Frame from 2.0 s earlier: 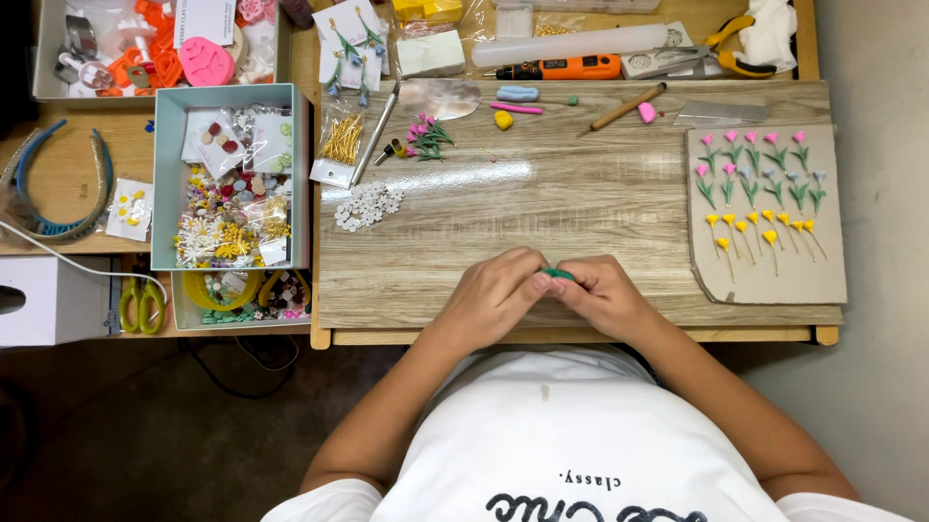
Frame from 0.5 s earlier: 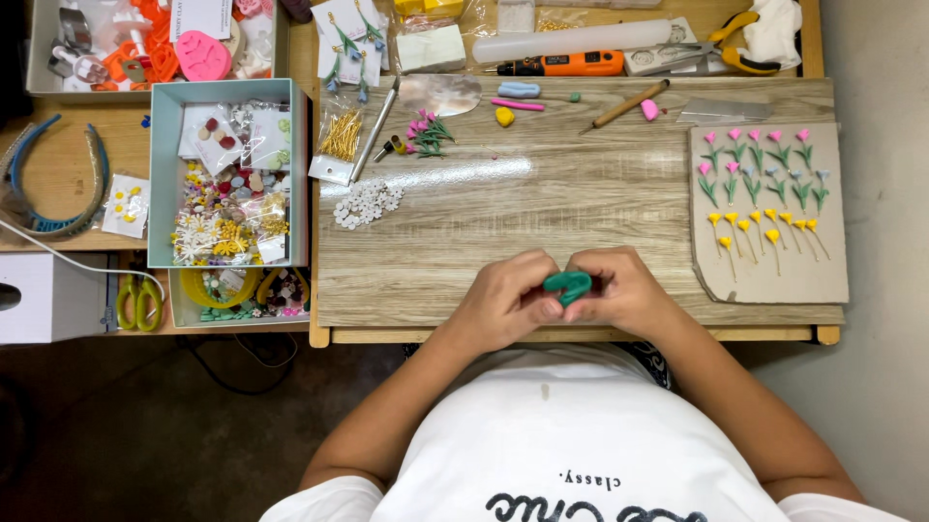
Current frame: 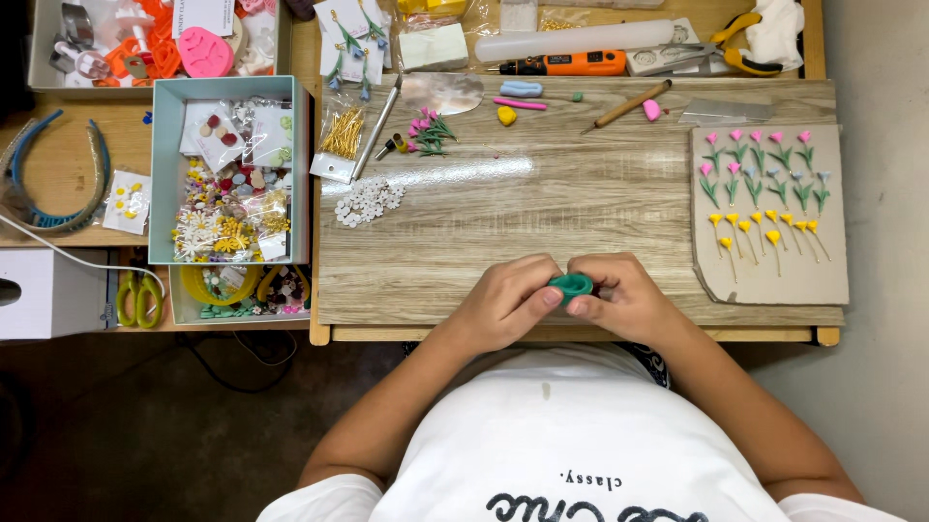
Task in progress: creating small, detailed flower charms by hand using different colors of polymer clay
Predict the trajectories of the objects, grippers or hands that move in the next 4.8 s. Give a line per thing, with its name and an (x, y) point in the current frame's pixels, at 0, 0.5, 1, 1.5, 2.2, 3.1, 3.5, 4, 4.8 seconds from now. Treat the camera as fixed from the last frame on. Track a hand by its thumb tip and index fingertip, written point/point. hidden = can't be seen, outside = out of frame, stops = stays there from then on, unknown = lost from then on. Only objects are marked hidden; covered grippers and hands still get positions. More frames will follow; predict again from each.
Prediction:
lump of green polymer clay: (572, 286) (569, 284) (573, 286) (561, 283) (572, 291) (577, 304) (566, 285) (571, 283) (577, 265)
left hand: (561, 285)/(546, 301) (576, 299)/(551, 318) (562, 271)/(538, 313) (549, 271)/(513, 304) (570, 297)/(540, 318) (560, 297)/(523, 338) (538, 267)/(550, 317) (564, 276)/(554, 315) (591, 296)/(561, 265)
right hand: (561, 303)/(587, 306) (565, 289)/(570, 320) (579, 271)/(591, 323) (596, 274)/(579, 317) (554, 319)/(581, 315) (637, 287)/(581, 337) (569, 314)/(590, 308) (545, 316)/(587, 292) (578, 247)/(598, 294)

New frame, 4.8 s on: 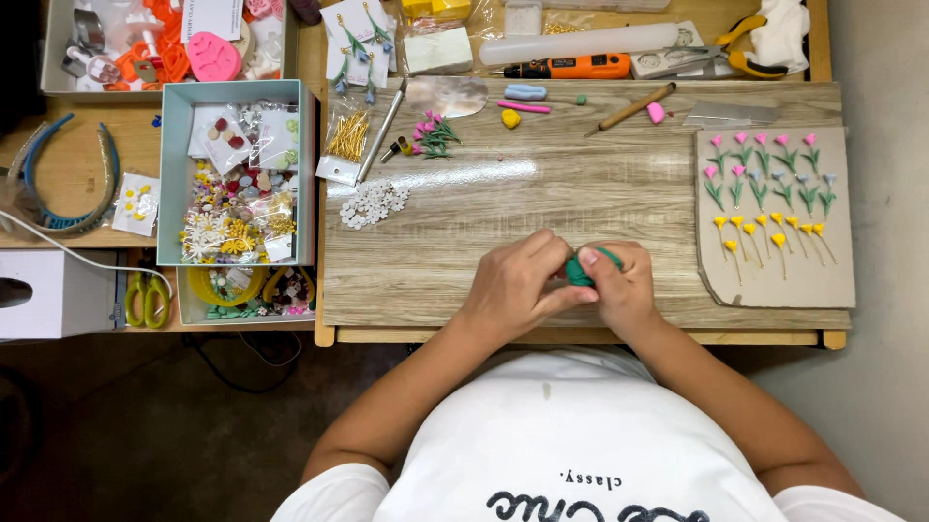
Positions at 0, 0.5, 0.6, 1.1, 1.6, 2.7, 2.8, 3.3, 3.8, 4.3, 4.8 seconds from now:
lump of green polymer clay: (581, 268) (573, 271) (575, 277) (588, 299) (570, 280) (592, 288) (597, 292) (595, 298) (572, 286) (572, 299) (586, 291)
left hand: (594, 299)/(564, 268) (575, 288)/(546, 277) (568, 276)/(544, 289) (579, 278)/(569, 300) (556, 262)/(540, 294) (581, 298)/(563, 307) (587, 303)/(566, 313) (586, 301)/(553, 330) (558, 269)/(535, 297) (572, 308)/(549, 313) (569, 281)/(567, 318)
right hand: (582, 250)/(601, 297) (616, 275)/(578, 302) (568, 312)/(571, 281) (565, 294)/(598, 315) (585, 262)/(599, 305) (580, 299)/(594, 327) (588, 299)/(602, 339) (594, 287)/(601, 339) (583, 296)/(597, 313) (555, 315)/(584, 315) (569, 302)/(588, 335)

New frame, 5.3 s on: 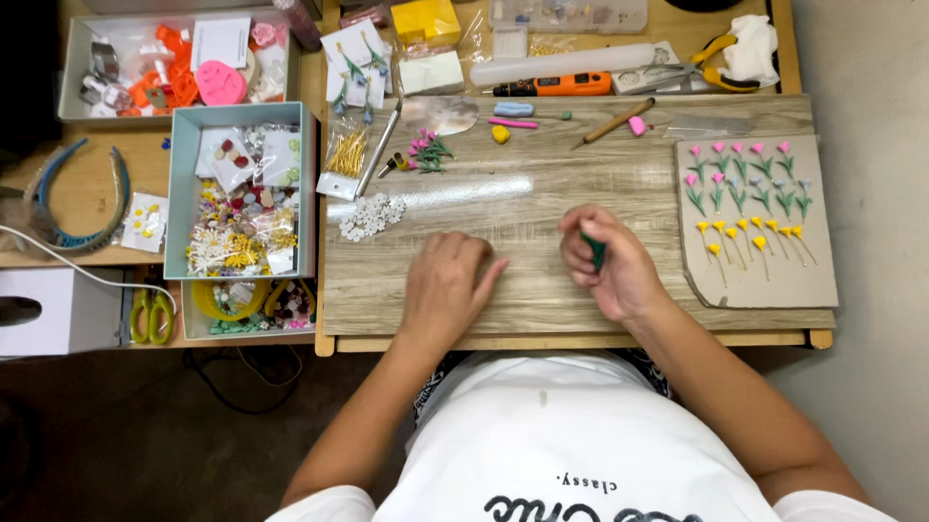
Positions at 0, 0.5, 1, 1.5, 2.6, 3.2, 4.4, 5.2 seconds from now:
lump of green polymer clay: (595, 251) hidden hidden hidden (573, 219) (583, 230) (597, 256) (562, 285)
left hand: (508, 272)/(490, 262) (480, 258)/(476, 233) (475, 253)/(478, 231) (475, 255)/(475, 231) (467, 253)/(470, 231) (467, 249)/(472, 225) (458, 248)/(472, 225) (453, 248)/(463, 221)
right hand: (576, 232)/(569, 212) (609, 225)/(618, 269) (511, 295)/(521, 214) (525, 330)/(515, 250) (456, 222)/(466, 146) (477, 255)/(471, 184) (503, 329)/(490, 251) (535, 296)/(535, 215)

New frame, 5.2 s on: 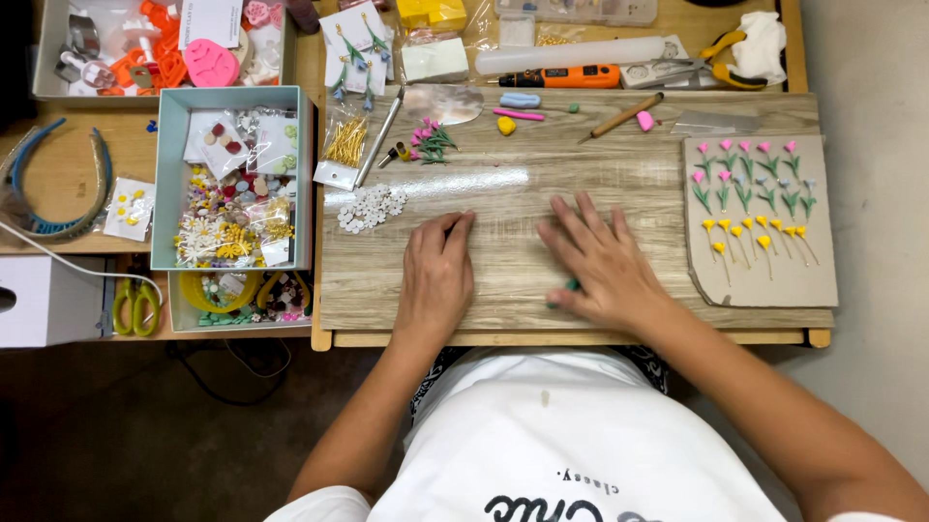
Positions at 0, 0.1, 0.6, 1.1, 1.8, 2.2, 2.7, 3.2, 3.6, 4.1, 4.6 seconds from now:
lump of green polymer clay: (570, 286) (545, 280) (564, 280) (586, 246) (562, 254) (557, 271) (560, 278) (566, 291) (573, 297) (556, 274) (567, 292)
left hand: (459, 245)/(470, 217) (459, 247)/(471, 218) (469, 247)/(477, 223) (557, 280)/(552, 267) (555, 277)/(540, 247) (549, 284)/(549, 256) (553, 295)/(551, 274) (560, 298)/(538, 315) (566, 301)/(543, 323) (568, 283)/(550, 318) (568, 294)/(548, 325)
right hand: (542, 297)/(544, 213) (520, 261)/(512, 185) (572, 312)/(551, 243) (609, 258)/(600, 243) (566, 273)/(571, 232) (568, 286)/(567, 252) (571, 279)/(572, 263) (613, 301)/(553, 270) (572, 282)/(569, 315) (578, 251)/(568, 293) (591, 289)/(579, 313)

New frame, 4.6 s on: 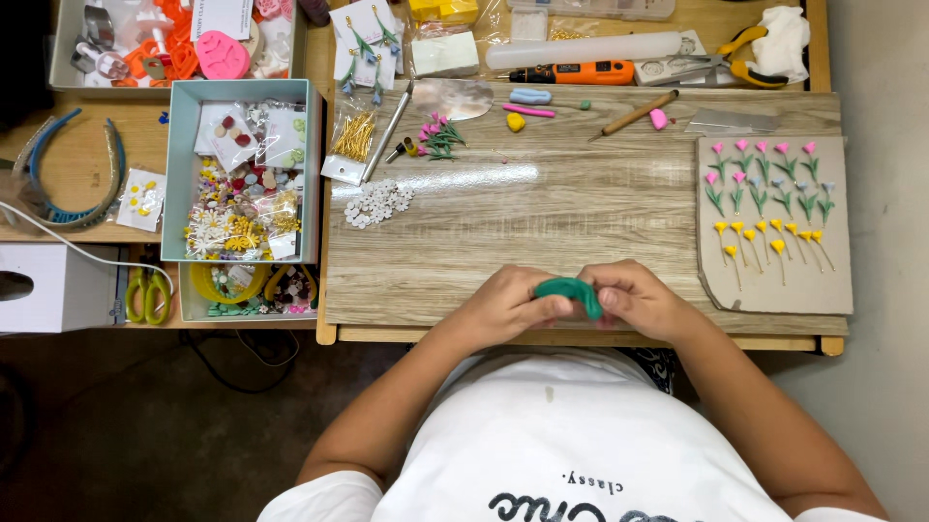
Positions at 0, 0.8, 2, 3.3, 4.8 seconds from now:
lump of green polymer clay: (572, 290) (572, 295) (562, 267) (554, 253) (549, 248)
left hand: (573, 292)/(551, 323) (575, 306)/(546, 333) (562, 277)/(563, 264) (554, 259)/(545, 234) (536, 266)/(540, 224)
right hand: (597, 287)/(584, 312) (568, 308)/(573, 325) (564, 283)/(576, 299) (572, 255)/(567, 249) (554, 292)/(550, 241)

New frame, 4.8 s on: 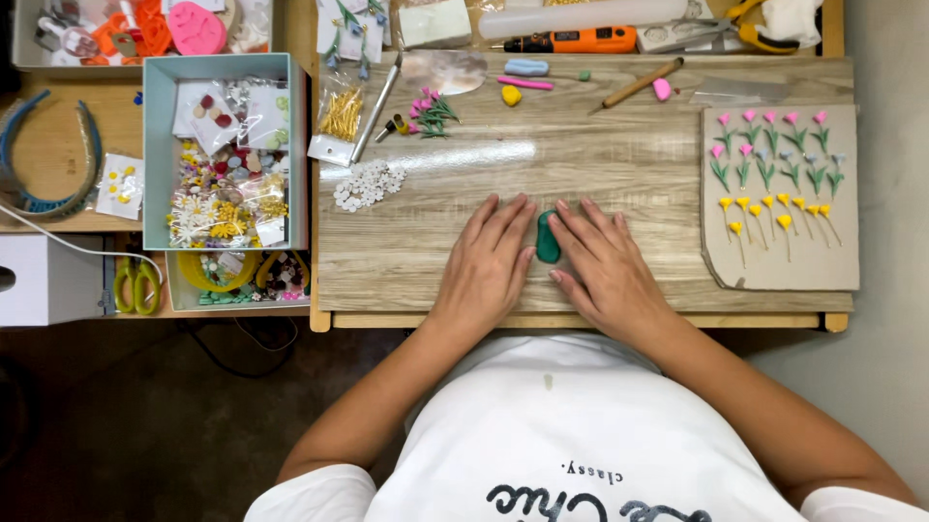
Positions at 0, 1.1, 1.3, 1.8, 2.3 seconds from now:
lump of green polymer clay: (547, 238) (547, 238) (547, 238) (547, 238) (545, 273)
translucent white rolling pin: (579, 16) (566, 43) (571, 38) (570, 157) (550, 305)
left hand: (533, 250)/(537, 205) (557, 58)/(552, 43) (556, 57)/(551, 32) (547, 176)/(541, 132) (548, 258)/(544, 244)
right hand: (553, 275)/(548, 223) (583, 52)/(570, 32) (583, 51)/(578, 36) (583, 175)/(595, 128) (555, 309)/(563, 280)

